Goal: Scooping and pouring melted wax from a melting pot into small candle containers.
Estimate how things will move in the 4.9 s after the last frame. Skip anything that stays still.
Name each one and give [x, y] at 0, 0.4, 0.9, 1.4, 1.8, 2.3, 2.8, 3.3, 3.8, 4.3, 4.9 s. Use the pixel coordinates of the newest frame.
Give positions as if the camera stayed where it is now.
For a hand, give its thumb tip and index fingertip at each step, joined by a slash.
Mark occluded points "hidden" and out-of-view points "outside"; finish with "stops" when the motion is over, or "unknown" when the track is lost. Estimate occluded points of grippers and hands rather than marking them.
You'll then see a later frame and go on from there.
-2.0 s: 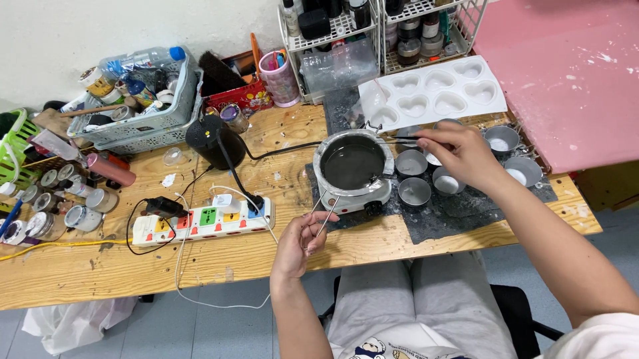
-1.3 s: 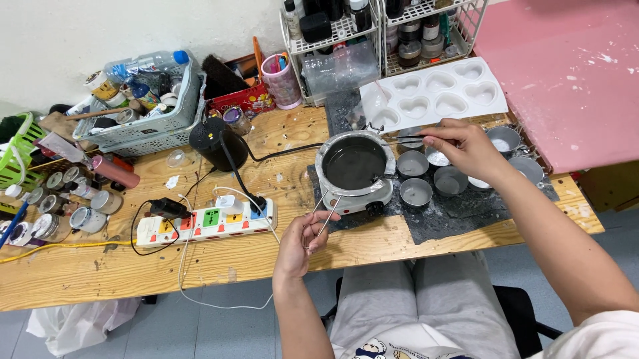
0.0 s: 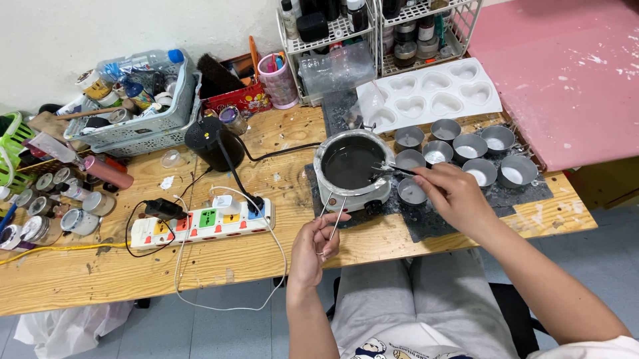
black tweezers: [401, 171] [402, 162] [401, 173] [390, 167] [409, 164] [403, 174] [411, 143] [410, 167] [406, 156] [404, 177] [409, 180]
left hand: [317, 218]/[346, 218] [320, 221]/[349, 220] [325, 222]/[355, 219] [329, 223]/[360, 219] [328, 223]/[358, 219] [327, 224]/[357, 220] [321, 221]/[352, 219] [318, 219]/[350, 218] [319, 220]/[351, 219] stops
right hand: [417, 182]/[414, 170] [421, 172]/[414, 160] [418, 186]/[415, 178] [407, 174]/[405, 170] [431, 173]/[427, 165] [421, 184]/[420, 175] [426, 147]/[424, 142] [431, 170]/[427, 164] [428, 162]/[423, 155] [428, 187]/[423, 178] [431, 191]/[428, 183]

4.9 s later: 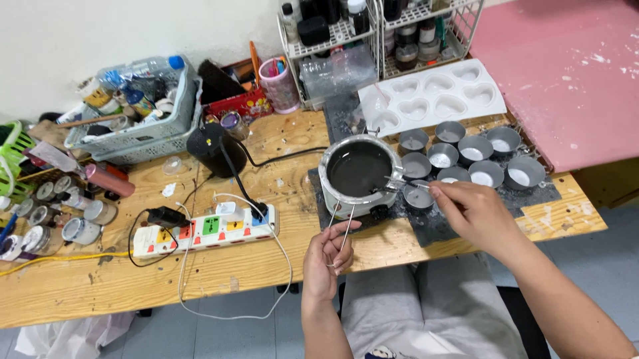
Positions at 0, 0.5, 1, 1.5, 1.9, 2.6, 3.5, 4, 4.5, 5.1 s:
black tweezers: [412, 183] [405, 151] [446, 164] [427, 170] [429, 171] [424, 170] [432, 165] [429, 155] [407, 166] [446, 157]
left hand: [326, 228]/[357, 226] [326, 229]/[358, 227] [302, 217]/[336, 217] [289, 210]/[322, 210] [290, 209]/[323, 211] [296, 214]/[325, 209] [299, 216]/[328, 211] [302, 220]/[332, 211] [321, 231]/[349, 216] [314, 225]/[343, 212]
right hand: [435, 194]/[431, 186] [427, 157]/[427, 150] [465, 164]/[457, 156] [441, 168]/[429, 163] [441, 169]/[429, 165] [439, 168]/[428, 164] [449, 164]/[437, 157] [448, 153]/[437, 148] [433, 166]/[424, 155] [468, 150]/[459, 144]

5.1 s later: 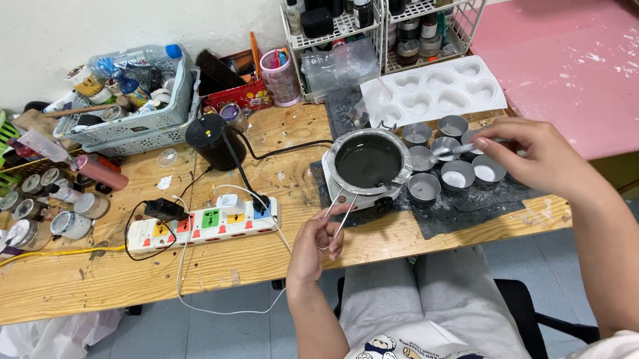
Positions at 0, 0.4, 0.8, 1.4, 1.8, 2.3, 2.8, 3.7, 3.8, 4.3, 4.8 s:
black tweezers: [457, 151] [435, 168] [433, 163] [433, 170] [433, 157] [415, 172] [403, 151] [401, 150] [397, 153] [401, 149] [386, 152]
left hand: [321, 217]/[351, 206] [320, 217]/[350, 208] [319, 217]/[348, 209] [319, 216]/[349, 207] [320, 215]/[350, 207] [330, 222]/[360, 212] [370, 223]/[391, 226] [378, 217]/[398, 224] [378, 220]/[398, 222] [378, 219]/[399, 222] [368, 213]/[390, 216]
right hand: [480, 144]/[470, 138] [456, 160]/[445, 156] [460, 155]/[448, 152] [452, 167]/[441, 164] [455, 156]/[446, 151] [444, 181]/[439, 173] [413, 152]/[417, 143] [413, 153]/[411, 145] [406, 152]/[403, 145] [410, 155]/[403, 140] [420, 233]/[417, 216]

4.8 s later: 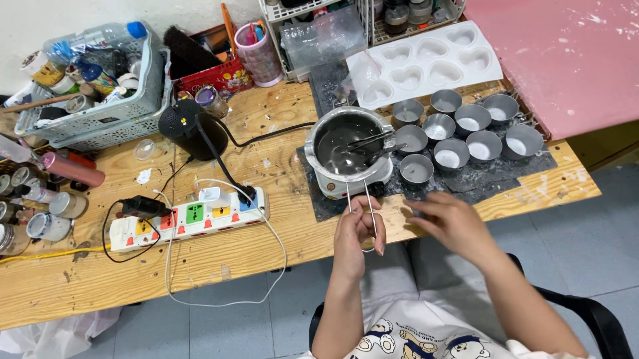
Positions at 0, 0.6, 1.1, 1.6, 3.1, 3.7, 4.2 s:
metal spoon: [381, 153] [381, 153] [381, 153] [381, 153] [381, 153] [365, 129] [373, 128]
right hand: [410, 222]/[406, 205] [399, 212]/[402, 208] [401, 221]/[392, 206] [406, 215]/[407, 205] [398, 147]/[401, 135] [394, 118]/[385, 113] [425, 110]/[417, 107]

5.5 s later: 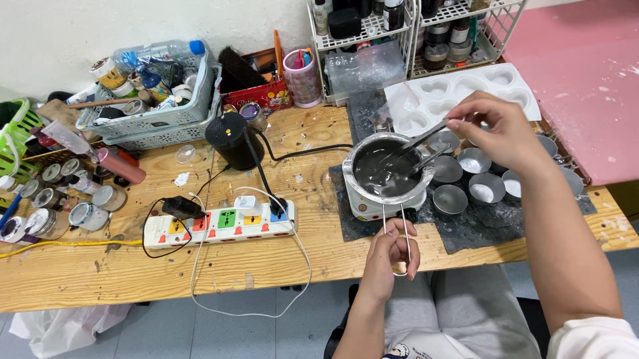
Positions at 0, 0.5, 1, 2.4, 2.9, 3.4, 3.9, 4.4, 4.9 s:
black tweezers: [420, 140] [499, 150] [609, 130] [586, 142] stops
metal spoon: [425, 162] [425, 162] [425, 162] [411, 155] [414, 168] [416, 171] [412, 169] [426, 164] [426, 164]
small gray candle cup: [449, 199] [449, 199] [449, 199] [449, 199] [449, 199] [449, 199] [449, 199] [453, 198] [462, 205]
left hand: [392, 230]/[411, 234] [388, 227]/[410, 234] [384, 227]/[405, 232] [398, 230]/[424, 229] [399, 230]/[425, 228] [397, 230]/[428, 229] [399, 230]/[429, 229] [396, 229]/[426, 229] [393, 228]/[424, 228]
right hand: [451, 126]/[450, 121] [520, 151]/[515, 141] [634, 156]/[638, 152] [435, 151]/[431, 144] [445, 153]/[434, 156] [440, 169]/[437, 163] [461, 149]/[450, 152] [456, 209]/[460, 194] [462, 232]/[460, 223]

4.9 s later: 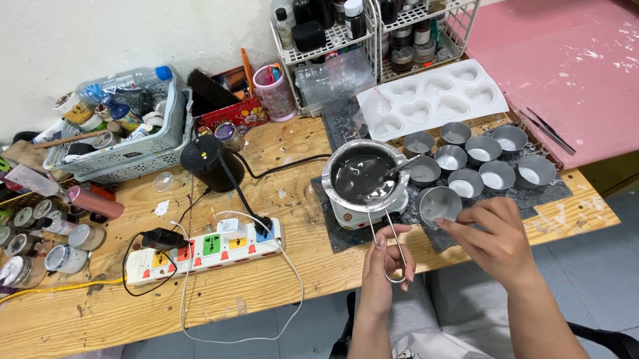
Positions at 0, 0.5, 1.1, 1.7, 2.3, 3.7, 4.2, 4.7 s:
metal spoon: [401, 166] [401, 166] [401, 166] [402, 170] [392, 156] [398, 148] [394, 176] [395, 164]
small gray candle cup: [439, 206] [371, 175] [362, 187] [362, 187] [362, 187] [362, 187] [388, 171] hidden
right hand: [444, 231]/[441, 222] [391, 190]/[382, 181] [423, 175]/[429, 154] [417, 168]/[411, 160] [436, 150]/[429, 146] [455, 149]/[446, 145] [417, 191]/[412, 180] [419, 181]/[410, 168]

